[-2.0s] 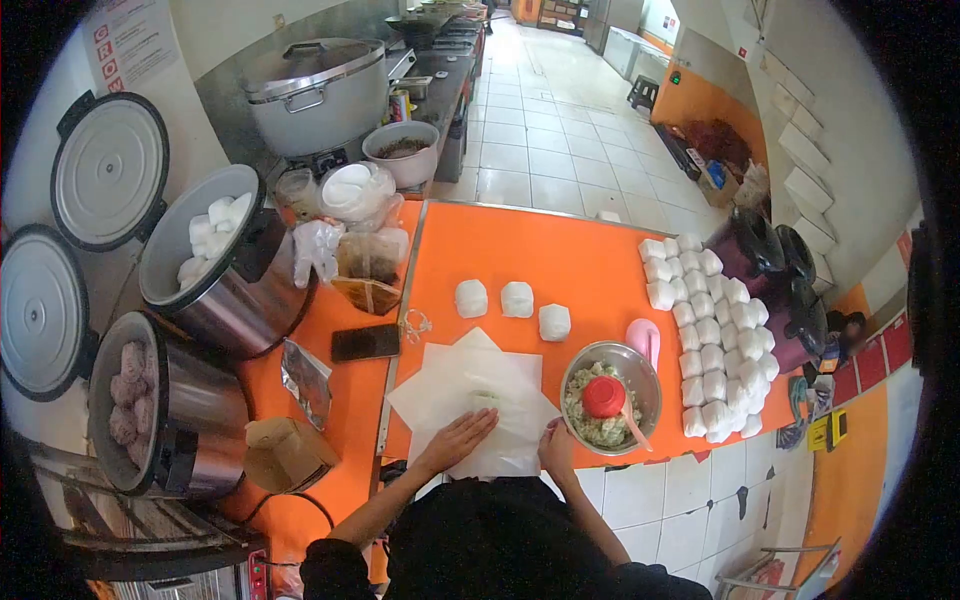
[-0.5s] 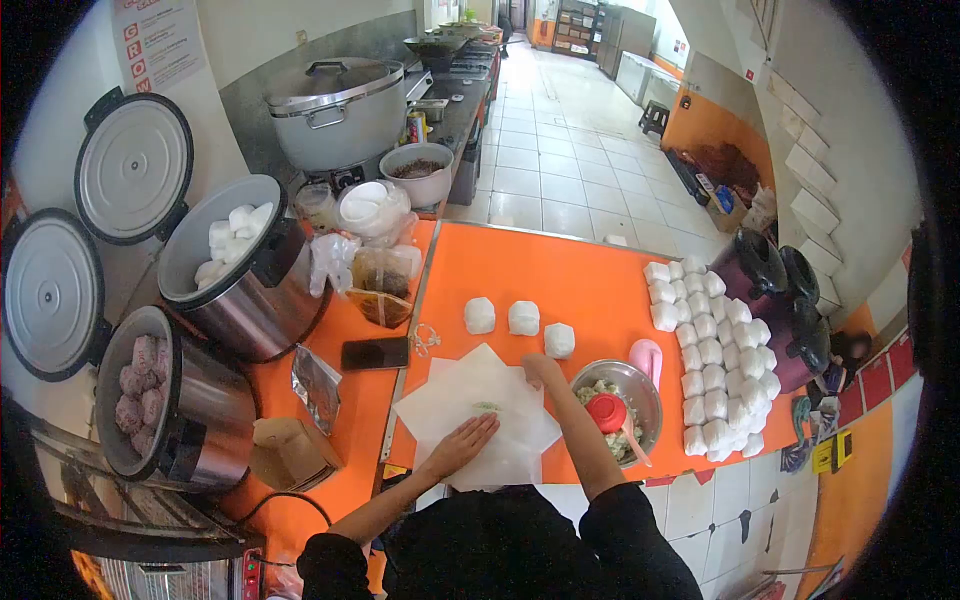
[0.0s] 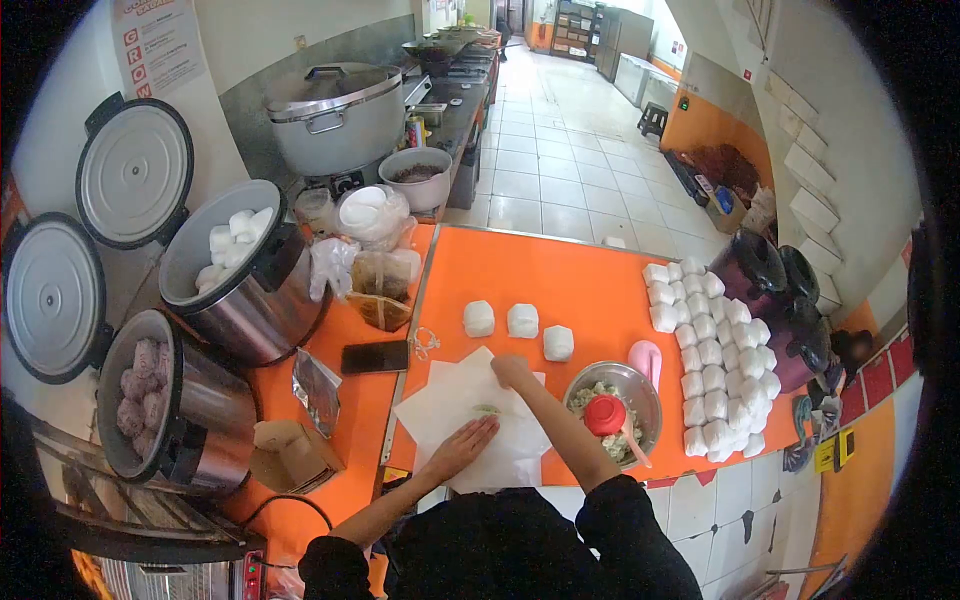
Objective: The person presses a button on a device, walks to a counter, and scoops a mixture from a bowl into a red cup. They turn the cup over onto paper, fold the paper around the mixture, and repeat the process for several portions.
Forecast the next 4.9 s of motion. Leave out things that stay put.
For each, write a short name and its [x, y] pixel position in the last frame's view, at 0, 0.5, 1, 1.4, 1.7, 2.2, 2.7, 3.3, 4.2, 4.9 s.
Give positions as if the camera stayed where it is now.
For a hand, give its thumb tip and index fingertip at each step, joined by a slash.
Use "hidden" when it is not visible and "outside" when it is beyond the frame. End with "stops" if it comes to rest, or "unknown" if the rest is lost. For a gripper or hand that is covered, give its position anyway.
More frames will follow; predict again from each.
white paper wrapper with rice portion: [485, 423] [478, 423] [470, 431] [467, 434] [482, 425] [480, 424] [485, 431] [485, 429] [481, 438] [476, 422]
left hand: [478, 447]/[494, 425] [465, 432]/[475, 404] [422, 425]/[426, 419] [481, 414]/[485, 399] [481, 420]/[486, 404] [460, 430]/[455, 420] [457, 450]/[461, 439] [455, 435]/[455, 430] [458, 442]/[465, 428] [475, 423]/[476, 411]
right hand: [497, 374]/[499, 373] [491, 418]/[490, 415] [489, 439]/[481, 430] [491, 445]/[482, 436] [492, 421]/[491, 410] [506, 429]/[509, 425] [505, 460]/[504, 445] [503, 447]/[504, 436] [499, 439]/[495, 427] [498, 413]/[489, 413]

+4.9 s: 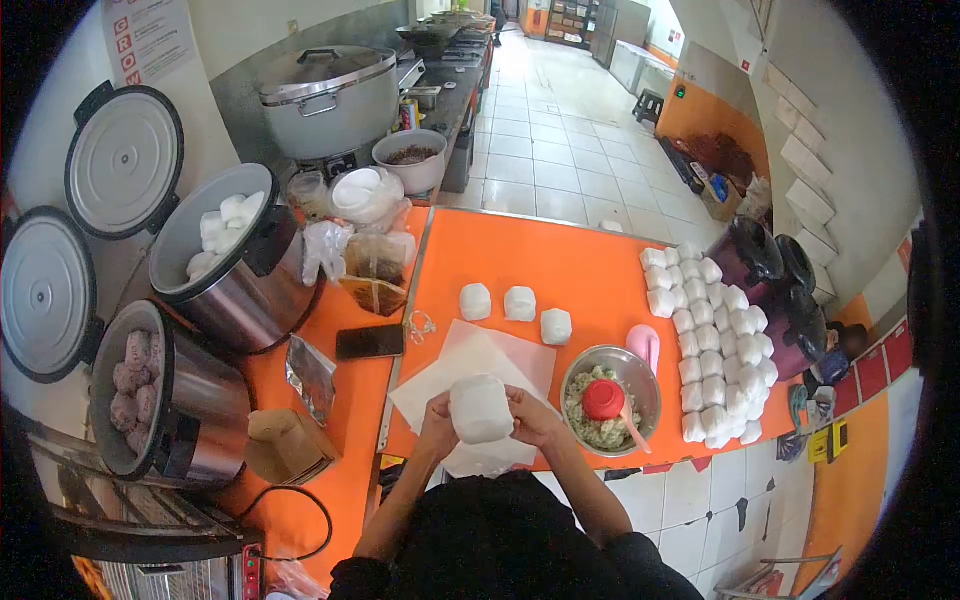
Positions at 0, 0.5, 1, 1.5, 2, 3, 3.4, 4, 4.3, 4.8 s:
red plastic cup: [603, 399] [603, 399] [603, 399] [603, 399] [603, 399] [603, 399] [608, 401] [592, 351] [597, 343] [578, 348]
peach rice paddle: [631, 426] [631, 426] [631, 426] [631, 426] [631, 426] [631, 426] [631, 426] [638, 397] [620, 444] [643, 410]
white paper wrapper with rice portion: [480, 408] [483, 400] [515, 359] [545, 352] [530, 316] [532, 306] stops
left hand: [474, 409]/[475, 396] [468, 387]/[476, 385] [516, 358]/[498, 351] [535, 330]/[532, 350] [534, 294]/[517, 303] [502, 396]/[485, 375] [617, 403]/[630, 380] [615, 358]/[610, 327] [609, 334]/[603, 322] [587, 342]/[581, 329]
right hand: [498, 398]/[488, 398] [503, 398]/[506, 392] [513, 371]/[527, 348] [573, 350]/[572, 345] [638, 407]/[630, 401] [771, 421]/[796, 410] [770, 422]/[770, 427] [648, 429]/[648, 416] [632, 464]/[630, 457] [657, 428]/[651, 439]

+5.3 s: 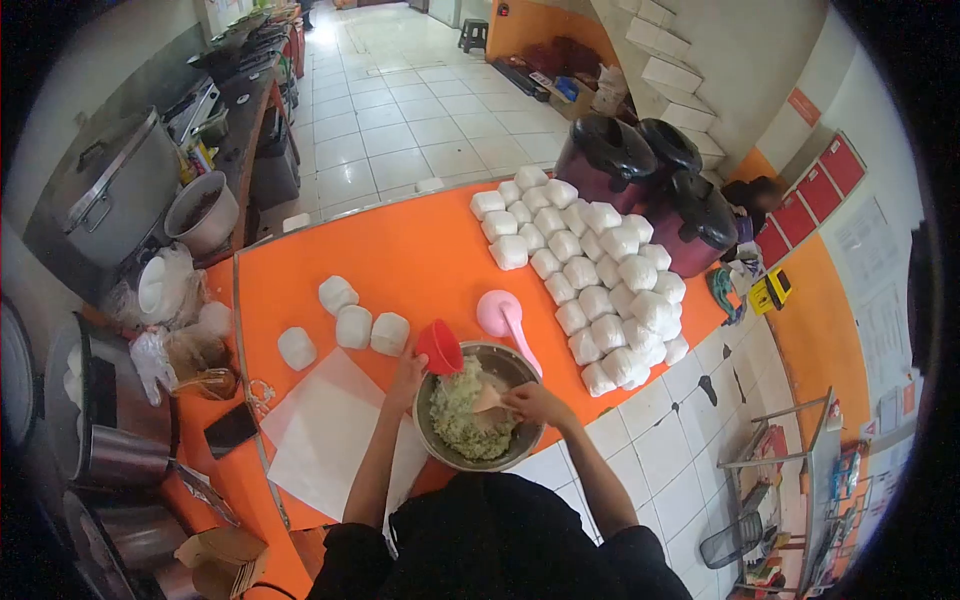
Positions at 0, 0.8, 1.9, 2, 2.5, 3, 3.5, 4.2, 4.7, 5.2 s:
red plastic cup: [438, 348] [431, 342] [453, 340] [449, 341] [431, 348] [481, 379] [481, 385] [470, 390] [413, 356] [420, 362]
peach rice paddle: [489, 400] [470, 389] [499, 410] [500, 410] [533, 403] [528, 381] [522, 385] [524, 391] [511, 394] [479, 399]
left hand: [423, 351]/[424, 336] [409, 349]/[417, 338] [430, 347]/[445, 330] [426, 347]/[443, 327] [420, 355]/[413, 334] [464, 388]/[469, 359] [459, 393]/[471, 363] [449, 385]/[458, 367] [375, 354]/[408, 338] [378, 356]/[417, 340]
right hand: [508, 400]/[511, 408] [495, 409]/[492, 397] [507, 403]/[510, 415] [513, 404]/[514, 415] [549, 396]/[551, 415] [544, 407]/[542, 391] [555, 433]/[548, 408] [564, 422]/[558, 415] [527, 409]/[528, 413] [505, 403]/[502, 419]

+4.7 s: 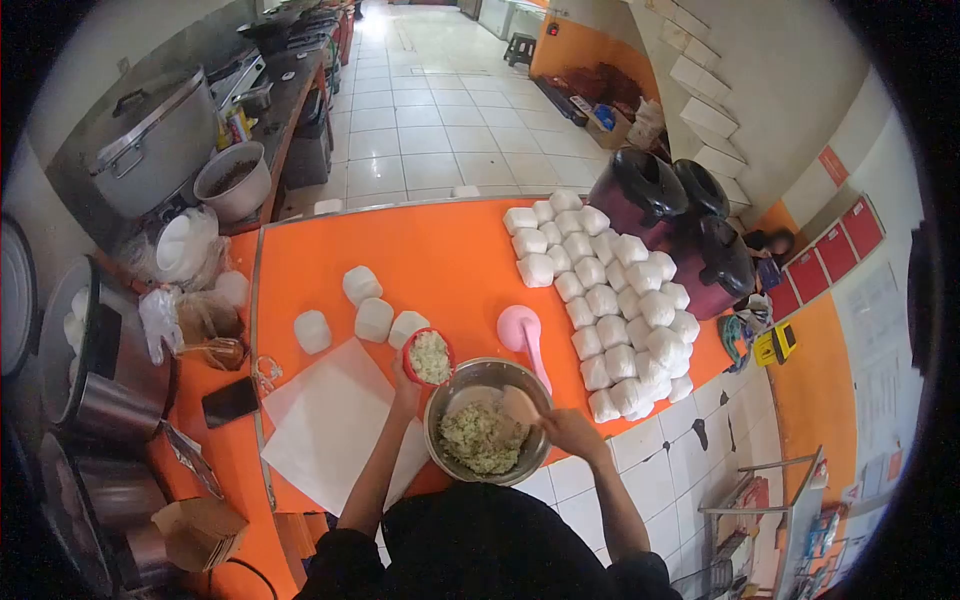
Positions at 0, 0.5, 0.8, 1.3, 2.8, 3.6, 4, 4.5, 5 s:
red plastic cup: [429, 357] [438, 363] [436, 358] [488, 385] [489, 398] [410, 371] [430, 380] stops
peach rice paddle: [522, 408] [489, 409] [512, 404] [515, 394] [513, 397] [475, 405] [474, 424] [497, 437] [480, 426]
left hand: [395, 349]/[429, 339] [399, 352]/[440, 342] [400, 348]/[435, 339] [484, 381]/[477, 358] [477, 401]/[475, 367] [404, 374]/[401, 353] [391, 379]/[416, 364] stops
right hand: [536, 425]/[536, 430] [515, 417]/[509, 432] [546, 418]/[533, 427] [519, 449]/[523, 424] [544, 452]/[538, 426] [502, 412]/[505, 421] [503, 431]/[505, 442] [530, 445]/[530, 447] [518, 433]/[512, 444]

